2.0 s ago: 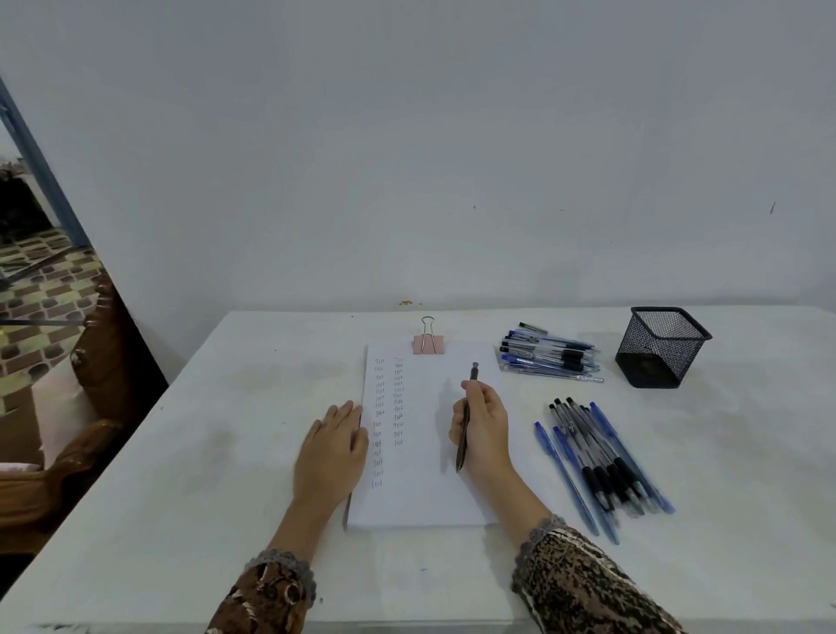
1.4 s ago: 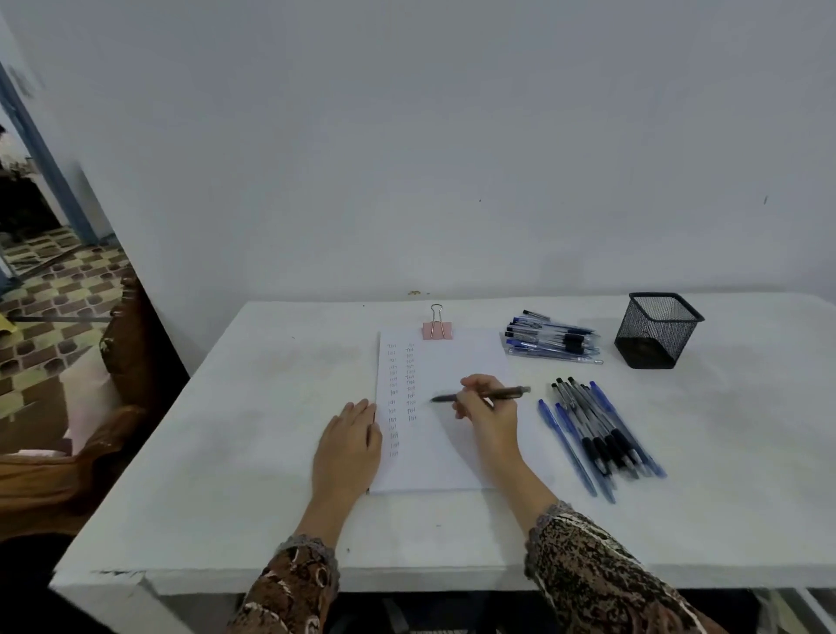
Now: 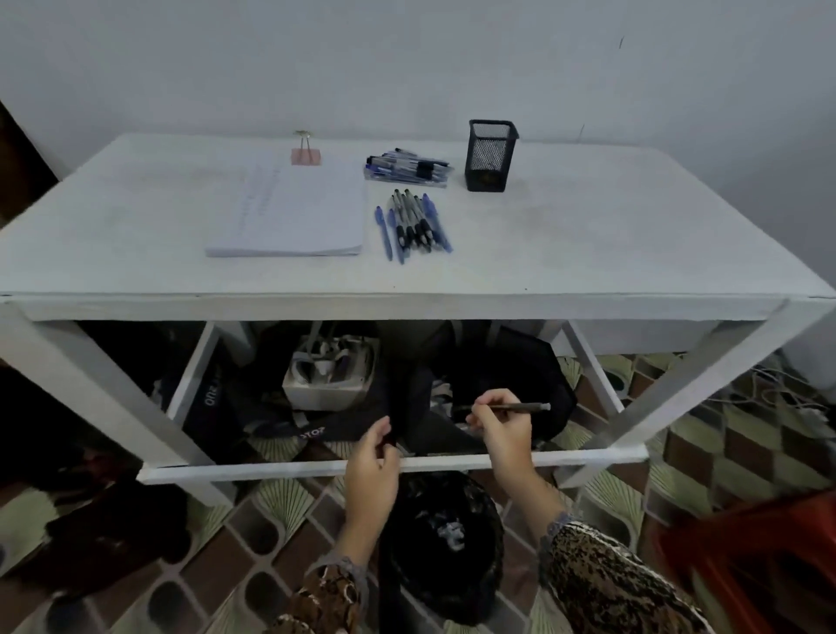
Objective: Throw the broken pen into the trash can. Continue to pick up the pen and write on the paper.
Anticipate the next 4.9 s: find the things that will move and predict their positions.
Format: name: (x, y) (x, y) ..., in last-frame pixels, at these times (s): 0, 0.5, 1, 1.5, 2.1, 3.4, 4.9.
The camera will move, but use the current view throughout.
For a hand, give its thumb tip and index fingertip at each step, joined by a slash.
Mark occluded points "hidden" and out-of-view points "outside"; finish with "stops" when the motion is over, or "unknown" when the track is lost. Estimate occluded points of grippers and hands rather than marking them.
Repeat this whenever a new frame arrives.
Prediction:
dark retractable pen: (504, 408) (489, 471) (449, 527) hidden hidden hidden hidden
clear gel pen: (406, 182) (406, 182) (406, 182) (406, 182) (406, 182) (406, 182) (344, 140)
clear pen cap: (368, 169) (368, 169) (368, 169) (368, 169) (368, 169) (368, 169) (318, 128)
top sheet of white paper: (293, 207) (293, 207) (293, 207) (293, 207) (293, 207) (290, 176) (302, 215)
left hand: (389, 443)/(389, 416) (402, 483)/(404, 458) (410, 495)/(412, 477) (416, 490)/(419, 473) (391, 433)/(393, 412) (193, 156)/(203, 142) (218, 188)/(240, 176)
right hand: (476, 407)/(479, 407) (470, 474)/(473, 473) (436, 540)/(438, 532) (437, 513)/(441, 510) (425, 429)/(428, 419) (358, 147)/(361, 147) (321, 139)/(316, 137)

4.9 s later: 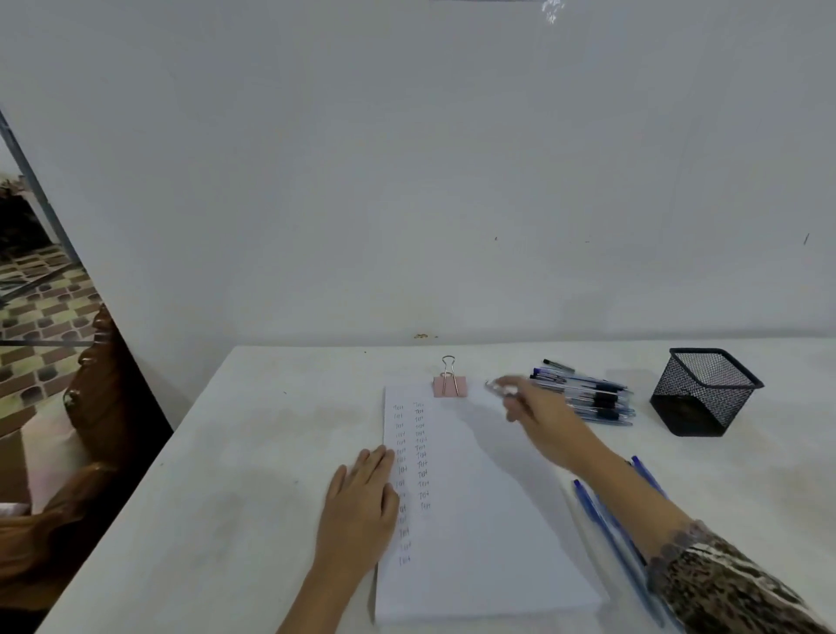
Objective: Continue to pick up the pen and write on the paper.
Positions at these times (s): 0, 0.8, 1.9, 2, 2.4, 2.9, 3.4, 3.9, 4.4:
clear gel pen: (533, 399) (517, 428) (473, 476) (471, 476) (469, 476) (471, 477) (476, 476) (540, 448) (529, 451)
clear pen cap: (502, 388) (444, 451) (444, 451) (444, 451) (444, 451) (444, 451) (444, 451) (444, 451) (431, 458)
left hand: (381, 488)/(386, 435) (383, 489)/(386, 439) (386, 477)/(387, 440) (386, 478)/(388, 441) (385, 477)/(387, 441) (384, 477)/(387, 440) (385, 476)/(387, 440) (411, 462)/(416, 429) (411, 456)/(421, 449)
right hand: (502, 398)/(492, 393) (481, 423)/(486, 420) (440, 496)/(468, 493) (439, 494)/(466, 493) (437, 493)/(462, 495) (436, 494)/(465, 500) (443, 492)/(469, 494) (498, 437)/(527, 449) (492, 449)/(518, 459)

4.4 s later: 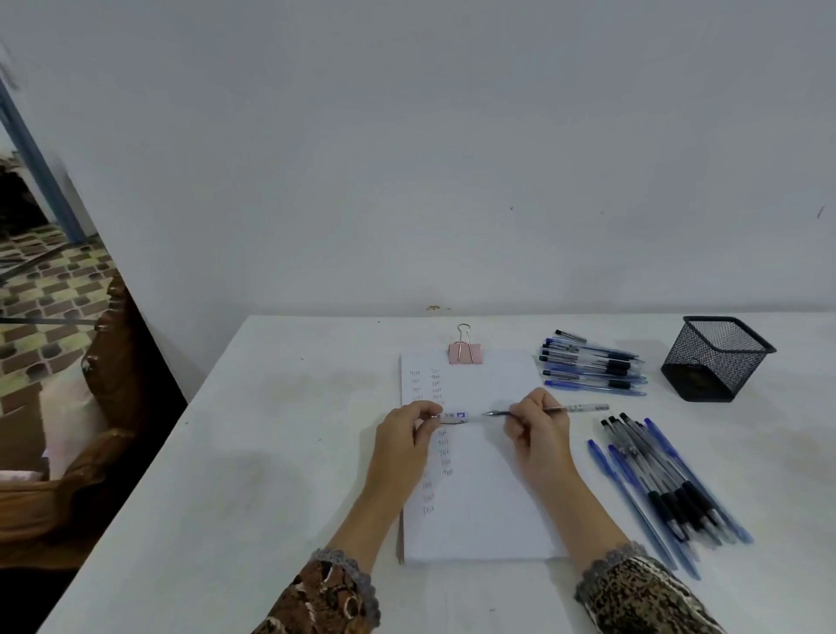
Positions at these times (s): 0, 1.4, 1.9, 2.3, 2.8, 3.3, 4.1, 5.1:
clear gel pen: (547, 410) (504, 419) (527, 444) (702, 465) (709, 477) hidden hidden (712, 487)
clear pen cap: (451, 417) (448, 412) (470, 416) (655, 417) (660, 422) hidden hidden hidden
blue and clear click pen: (594, 388) (594, 388) (594, 388) (594, 388) (594, 388) (594, 388) (594, 390) (520, 423)
left hand: (432, 415)/(441, 409) (423, 410)/(437, 401) (420, 414)/(423, 393) (407, 431)/(399, 408) (403, 428)/(399, 406) (401, 428)/(397, 405) (401, 427)/(398, 405) (408, 432)/(400, 403)
right hand: (509, 410)/(537, 417) (477, 431)/(473, 424) (496, 434)/(488, 434) (669, 425)/(682, 443) (669, 433)/(688, 440) (620, 382)/(600, 374) (594, 389)/(574, 380) (567, 388)/(541, 403)

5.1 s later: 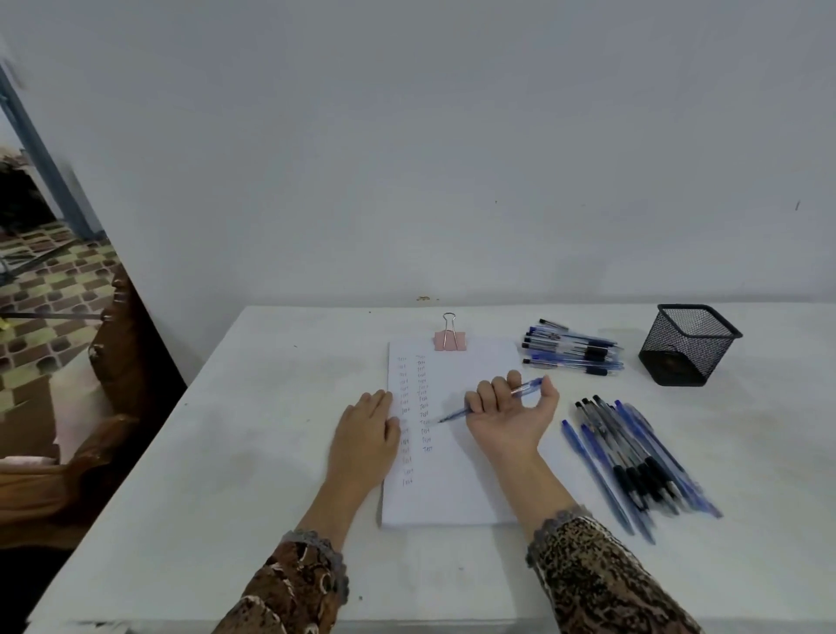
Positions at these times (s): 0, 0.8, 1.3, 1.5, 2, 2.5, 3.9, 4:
blue and clear click pen: (492, 401) (482, 418) (463, 419) (466, 418) (463, 418) (465, 418) (575, 398) (623, 396)
right hand: (538, 369)/(513, 382) (445, 436)/(469, 431) (436, 441)/(457, 437) (436, 438)/(459, 437) (436, 438)/(458, 436) (441, 435)/(461, 436) (557, 373)/(556, 367) (608, 375)/(607, 373)

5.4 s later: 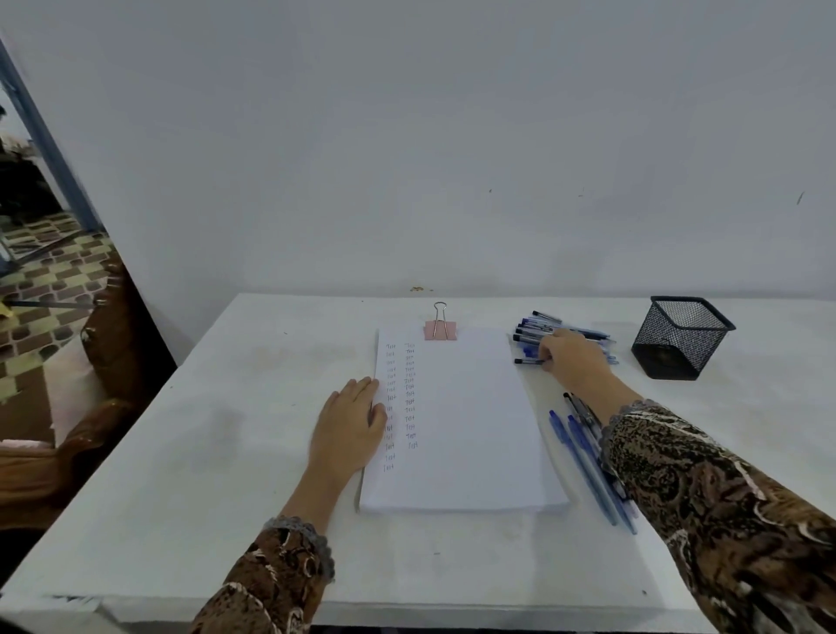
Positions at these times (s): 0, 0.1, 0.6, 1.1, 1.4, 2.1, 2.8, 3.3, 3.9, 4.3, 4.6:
clear pen with black grip: (559, 362) (558, 360) (501, 340) (469, 407) (469, 394) (461, 414) (451, 418) (453, 415) (458, 415) (462, 399) (466, 407)
right hand: (546, 357)/(543, 353) (546, 350)/(544, 349) (527, 307)/(511, 315) (522, 383)/(497, 407) (486, 365)/(449, 355) (429, 430)/(457, 421) (423, 430)/(449, 428) (427, 426)/(450, 427) (434, 425)/(458, 424) (465, 370)/(451, 378) (480, 377)/(464, 378)

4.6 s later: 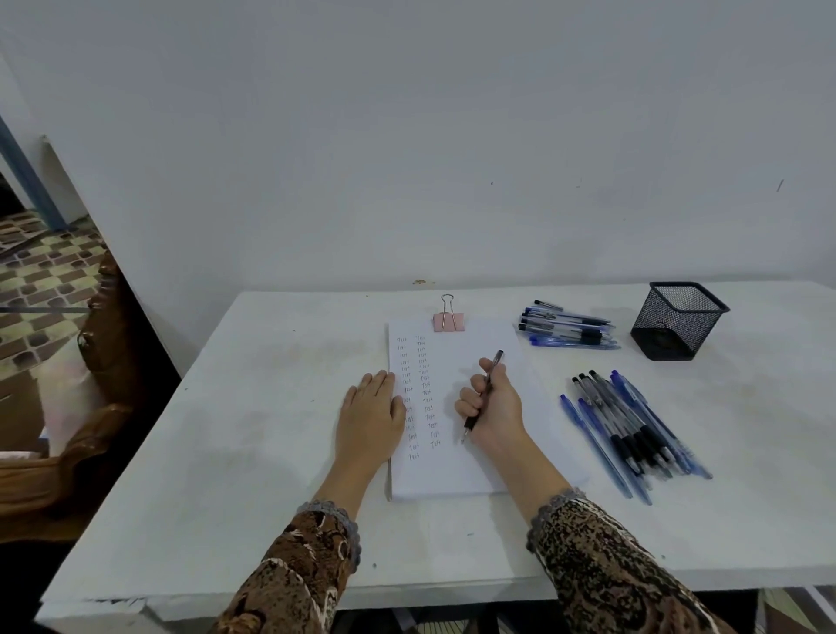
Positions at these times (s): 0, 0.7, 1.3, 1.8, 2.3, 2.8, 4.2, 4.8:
clear pen with black grip: (483, 395) (598, 377) hidden hidden hidden hidden hidden hidden
blue click pen: (575, 344) (575, 344) (575, 344) (572, 346) (566, 304) (492, 378) (472, 409) (472, 408)
right hand: (494, 366)/(480, 367) (599, 372)/(596, 372) (583, 345)/(574, 348) (564, 350)/(560, 343) (561, 295)/(554, 295) (548, 351)/(510, 383) (442, 427)/(465, 424) (442, 425)/(465, 425)

